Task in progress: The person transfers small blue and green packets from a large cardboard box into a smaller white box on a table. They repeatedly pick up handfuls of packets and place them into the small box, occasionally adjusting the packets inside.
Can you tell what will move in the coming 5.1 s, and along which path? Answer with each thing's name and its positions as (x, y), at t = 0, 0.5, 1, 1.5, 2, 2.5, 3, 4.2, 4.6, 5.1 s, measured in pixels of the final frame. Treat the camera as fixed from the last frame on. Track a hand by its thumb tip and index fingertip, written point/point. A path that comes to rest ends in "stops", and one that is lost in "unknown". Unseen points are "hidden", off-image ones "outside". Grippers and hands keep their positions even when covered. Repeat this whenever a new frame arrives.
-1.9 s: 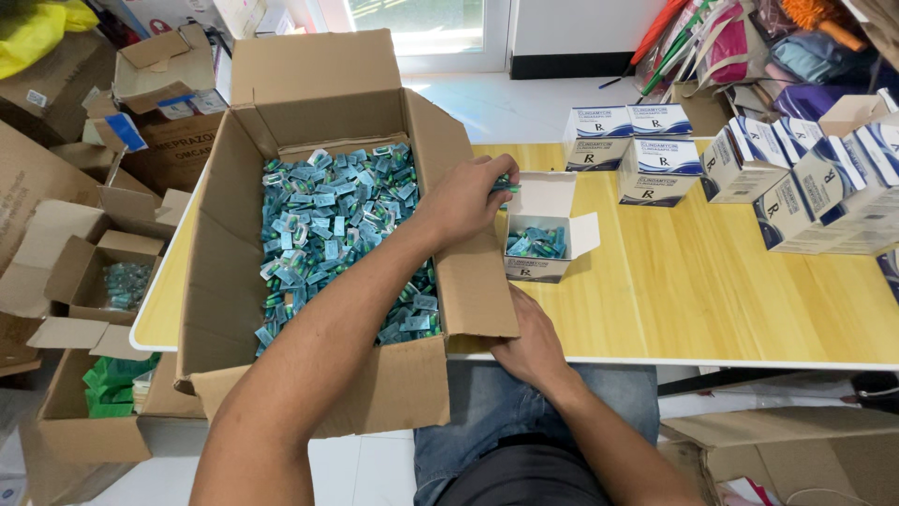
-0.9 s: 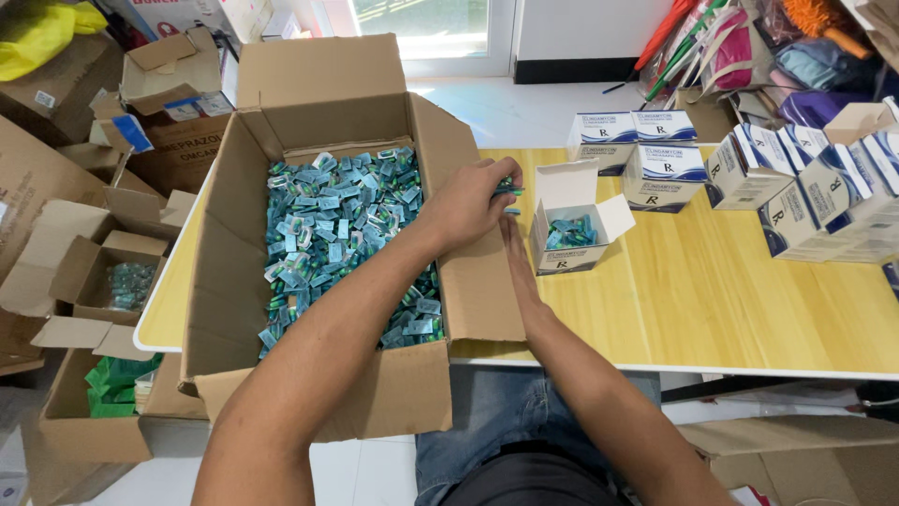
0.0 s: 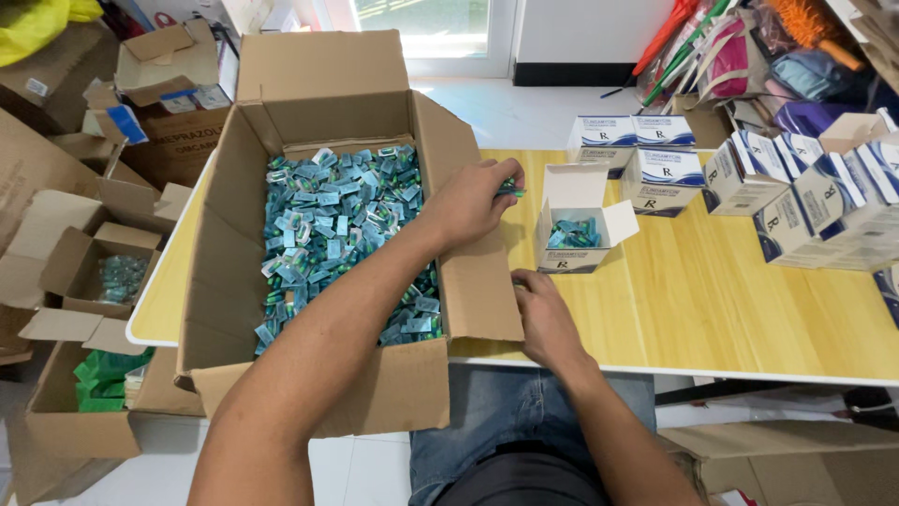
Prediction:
small open white Rx box: (573, 240) (573, 240) (563, 229) (536, 233) (534, 240) (532, 238) (536, 252) stops
handful of blue and green packets: (508, 188) (508, 189) (508, 184) (510, 192) (511, 174) (516, 214) (515, 219) stops
left hand: (512, 199)/(515, 183) (514, 200)/(514, 183) (513, 198)/(514, 181) (515, 202)/(518, 186) (522, 192)/(523, 176) (513, 226)/(521, 209) (509, 232)/(517, 216) stops
right hand: (512, 311)/(500, 285) (544, 282)/(538, 267) (531, 265)/(540, 242) (506, 274)/(503, 248) (503, 283)/(497, 254) (503, 284)/(501, 255) (520, 279)/(584, 229) (522, 288)/(559, 232) stops

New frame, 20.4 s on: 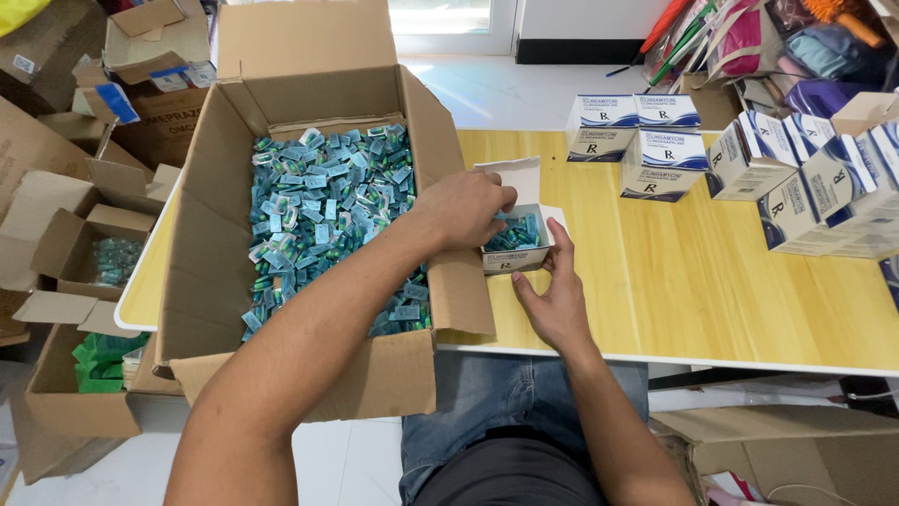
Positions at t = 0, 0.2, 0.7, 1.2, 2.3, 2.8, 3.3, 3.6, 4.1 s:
left hand: (498, 226)/(500, 211) (496, 229)/(500, 211) (498, 235)/(499, 213) (497, 236)/(499, 213) (479, 211)/(504, 207) (484, 214)/(503, 208) (486, 220)/(502, 210) (484, 222)/(502, 210) (493, 227)/(499, 213)

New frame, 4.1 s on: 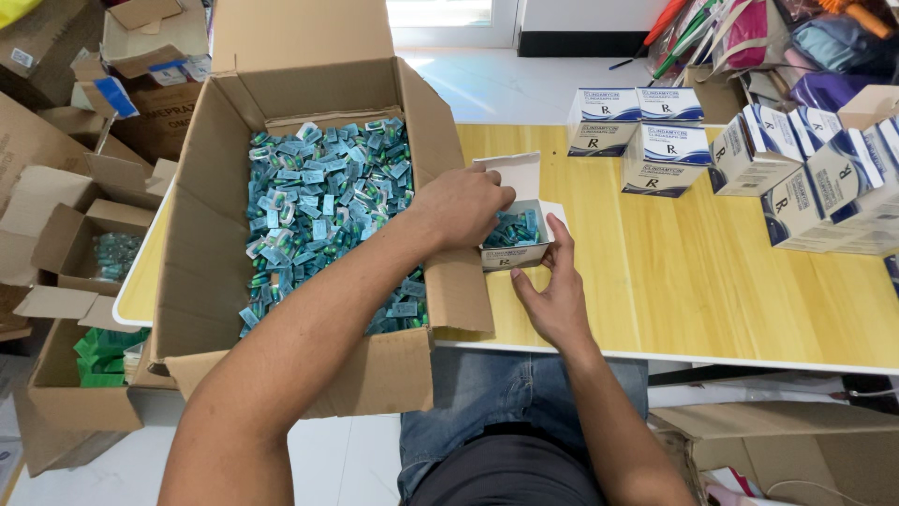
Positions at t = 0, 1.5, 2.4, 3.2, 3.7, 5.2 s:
left hand: (490, 222)/(497, 208) (488, 210)/(504, 205) (484, 214)/(504, 205) (480, 214)/(507, 200) (483, 210)/(511, 200) (493, 248)/(497, 227)

